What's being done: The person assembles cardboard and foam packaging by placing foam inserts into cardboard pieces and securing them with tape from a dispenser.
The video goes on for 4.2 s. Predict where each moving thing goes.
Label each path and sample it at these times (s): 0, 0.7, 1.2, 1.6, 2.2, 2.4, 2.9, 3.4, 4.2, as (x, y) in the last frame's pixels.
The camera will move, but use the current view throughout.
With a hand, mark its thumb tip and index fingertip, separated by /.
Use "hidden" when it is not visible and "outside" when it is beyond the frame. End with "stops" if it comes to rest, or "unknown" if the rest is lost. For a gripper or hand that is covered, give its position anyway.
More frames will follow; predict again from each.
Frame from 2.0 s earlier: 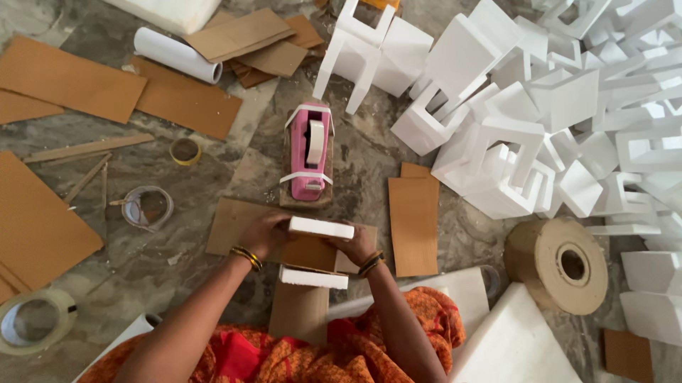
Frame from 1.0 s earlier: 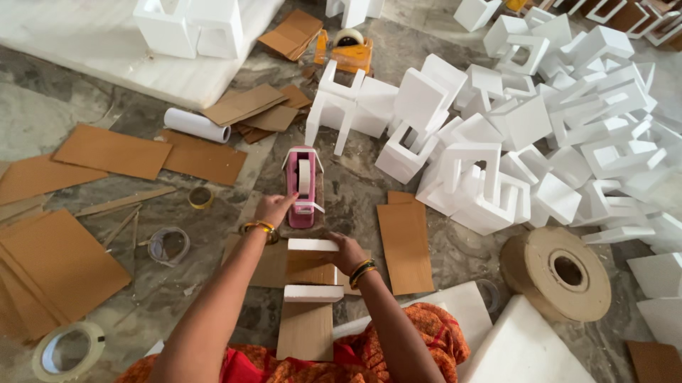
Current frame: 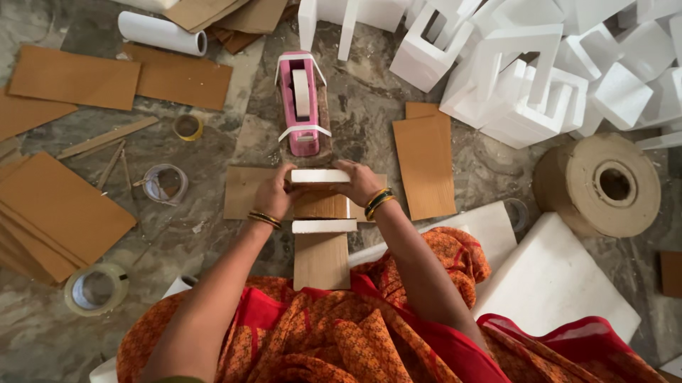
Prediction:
white foam insert wrapped in cardboard: (322, 203) (320, 203) (325, 199) (318, 206) (327, 186) (328, 180) (320, 213) (314, 201) (300, 194)
left hand: (306, 189)/(294, 169) (308, 167)/(303, 168) (292, 180)/(298, 174) (309, 194)/(298, 176) (206, 164)/(173, 115) (289, 196)/(265, 137) (297, 193)/(293, 168) (302, 180)/(291, 162) (298, 174)/(297, 153)
right hand: (333, 187)/(333, 164) (331, 186)/(331, 165) (339, 186)/(344, 166) (363, 201)/(353, 171) (365, 181)/(358, 165) (361, 179)/(355, 171) (324, 176)/(322, 155) (335, 175)/(329, 168) (340, 166)/(333, 143)

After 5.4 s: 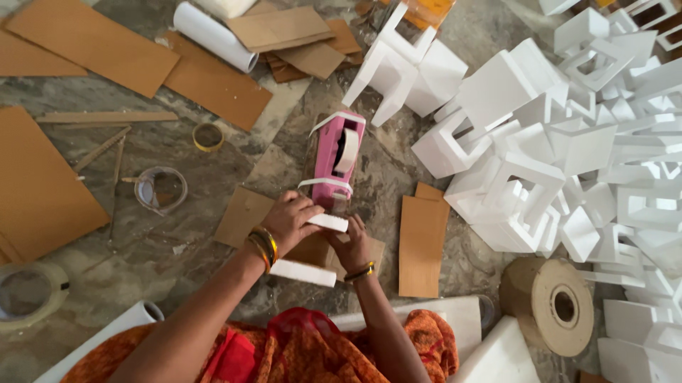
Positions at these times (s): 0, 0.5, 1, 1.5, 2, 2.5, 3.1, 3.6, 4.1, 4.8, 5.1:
white foam insert wrapped in cardboard: (311, 249) (308, 255) (307, 249) (309, 254) (326, 260) (325, 259) (327, 257) (321, 257) (328, 260) (317, 258) (328, 241)
left hand: (317, 229)/(321, 209) (311, 238)/(318, 222) (312, 238)/(318, 222) (315, 236)/(320, 221) (309, 236)/(319, 216) (318, 163)/(294, 177) (308, 252)/(299, 226) (304, 240)/(302, 201) (323, 197)/(315, 202) (305, 208)/(293, 203) (301, 241)/(294, 239)
right hand: (326, 231)/(336, 221) (349, 219)/(344, 213) (331, 214)/(324, 209) (320, 239)/(320, 219) (342, 245)/(354, 215) (331, 244)/(336, 223) (332, 242)/(338, 222) (332, 243)/(337, 221) (332, 242)/(335, 222) (335, 249)/(337, 229) (352, 251)/(366, 239)

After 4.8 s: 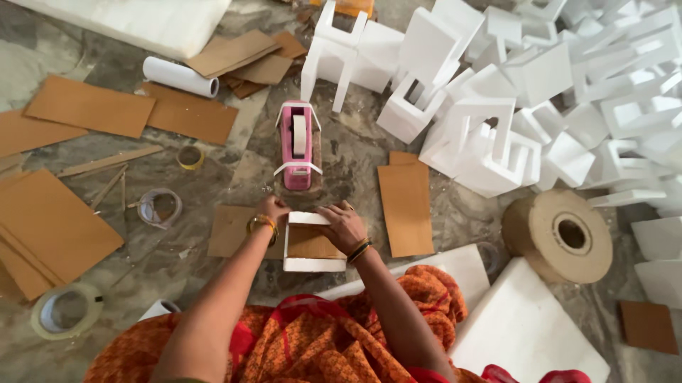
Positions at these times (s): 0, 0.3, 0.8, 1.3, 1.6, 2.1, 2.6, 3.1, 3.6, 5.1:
white foam insert wrapped in cardboard: (313, 243) (312, 221) (315, 219) (310, 219) (309, 219) (316, 218) (308, 218) (309, 224) (311, 238) (416, 203)
left hand: (299, 201)/(290, 200) (288, 225)/(287, 228) (297, 225)/(277, 195) (296, 220)/(278, 185) (296, 221)/(289, 192) (293, 220)/(288, 191) (293, 219)/(288, 190) (304, 225)/(296, 202) (305, 229)/(305, 211) (323, 220)/(321, 185)
right hand: (319, 227)/(317, 209) (333, 226)/(343, 212) (330, 249)/(346, 229) (326, 160)/(324, 161) (325, 191)/(324, 191) (315, 216)/(312, 216) (291, 264)/(299, 237) (322, 229)/(339, 197) (321, 185)/(323, 193) (452, 216)/(445, 199)

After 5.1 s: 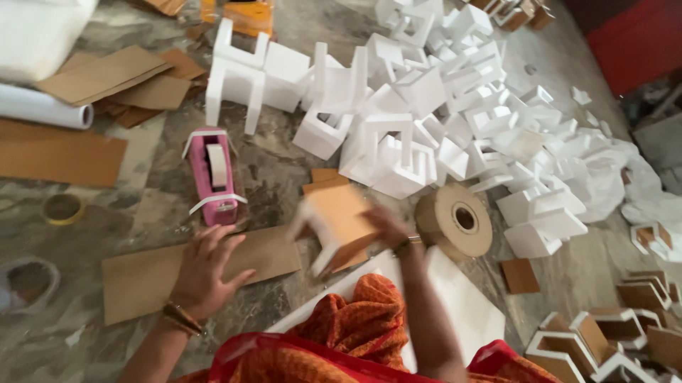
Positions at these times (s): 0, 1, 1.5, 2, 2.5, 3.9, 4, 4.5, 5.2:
white U-shaped foam insert: (377, 141) (363, 137) (268, 281) (268, 277) (256, 268) (244, 278) (244, 278) (237, 284) (228, 312)
long tan cardboard strip: (170, 277) (170, 277) (205, 280) (203, 289) (193, 289) (290, 266) (292, 266) (279, 277) (264, 277)
orange-brown cardboard rectangle: (323, 185) (323, 185) (323, 185) (323, 185) (323, 185) (336, 226) (336, 227) (350, 227) (214, 277)
left hand: (251, 272)/(241, 235) (156, 263)/(141, 240) (141, 294)/(132, 288) (153, 283)/(133, 272) (152, 279)/(136, 274) (227, 294)/(195, 254) (226, 293)/(200, 261) (216, 293)/(188, 269) (214, 286)/(206, 275)
right hand: (370, 231)/(361, 217) (390, 165)/(395, 132) (281, 264)/(294, 229) (281, 266)/(295, 237) (262, 258)/(279, 224) (321, 246)/(354, 220) (322, 246)/(356, 218) (359, 233)/(358, 226) (224, 329)/(203, 273)

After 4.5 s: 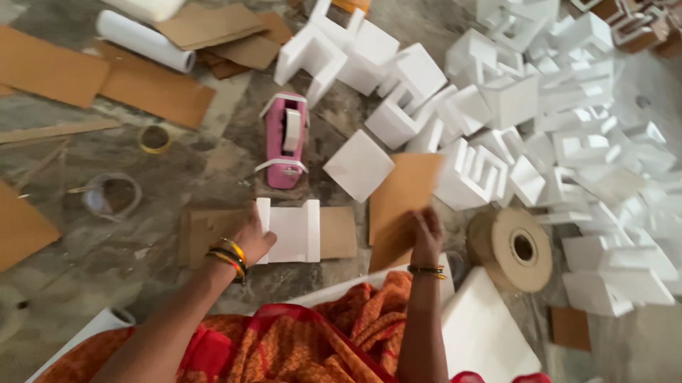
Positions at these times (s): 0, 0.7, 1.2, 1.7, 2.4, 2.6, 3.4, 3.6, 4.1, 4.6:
white U-shaped foam insert: (288, 231) (271, 254) (256, 256) (284, 237) (287, 228) (289, 226) (295, 234) (290, 232) (277, 230) (288, 248)
long tan cardboard strip: (334, 232) (323, 227) (323, 227) (323, 227) (323, 227) (323, 227) (325, 262) (323, 261) (296, 283) (280, 299)
orange-brown cardboard rectangle: (403, 211) (267, 217) (290, 238) (288, 238) (281, 235) (280, 230) (286, 238) (283, 234) (270, 227) (281, 249)
left hand: (270, 232)/(251, 204) (268, 226)/(262, 215) (249, 240)/(252, 214) (269, 235)/(249, 208) (267, 227)/(248, 195) (270, 229)/(249, 198) (269, 235)/(261, 196) (264, 232)/(258, 209) (250, 220)/(254, 194) (273, 227)/(287, 204)
right hand: (411, 218)/(412, 211) (275, 262)/(270, 208) (273, 259)/(267, 219) (258, 262)/(264, 226) (270, 291)/(268, 274) (282, 267)/(282, 266) (337, 251)/(342, 233) (332, 249)/(343, 227) (327, 265)/(327, 249) (305, 228)/(307, 203)

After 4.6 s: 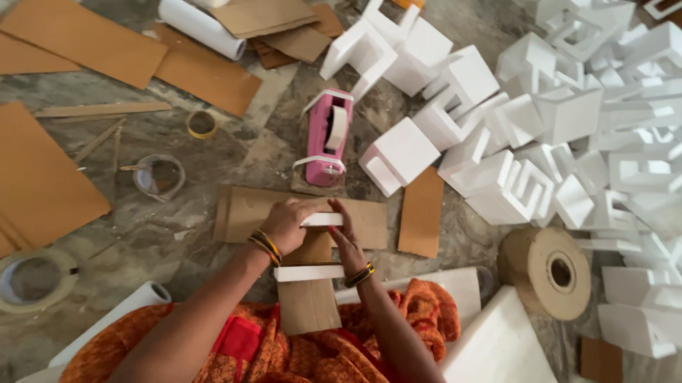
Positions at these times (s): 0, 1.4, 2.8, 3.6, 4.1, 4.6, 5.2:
white U-shaped foam insert: (313, 247) (307, 239) stops
long tan cardboard strip: (309, 300) (295, 288) (288, 286) (290, 284) (287, 285) (281, 283) (282, 286)
orange-brown cardboard rectangle: (311, 249) (302, 241) (309, 237) (305, 237) stops
left hand: (301, 224)/(317, 202) (299, 222)/(303, 201) (307, 214)/(313, 198) (308, 216)/(313, 196) (304, 220)/(312, 202) stops
right hand: (332, 229)/(336, 203) (331, 224)/(332, 204) (348, 179)/(345, 175) (320, 217)/(323, 212) (334, 209)/(333, 194) (326, 191)/(318, 189) (323, 220)/(320, 210)

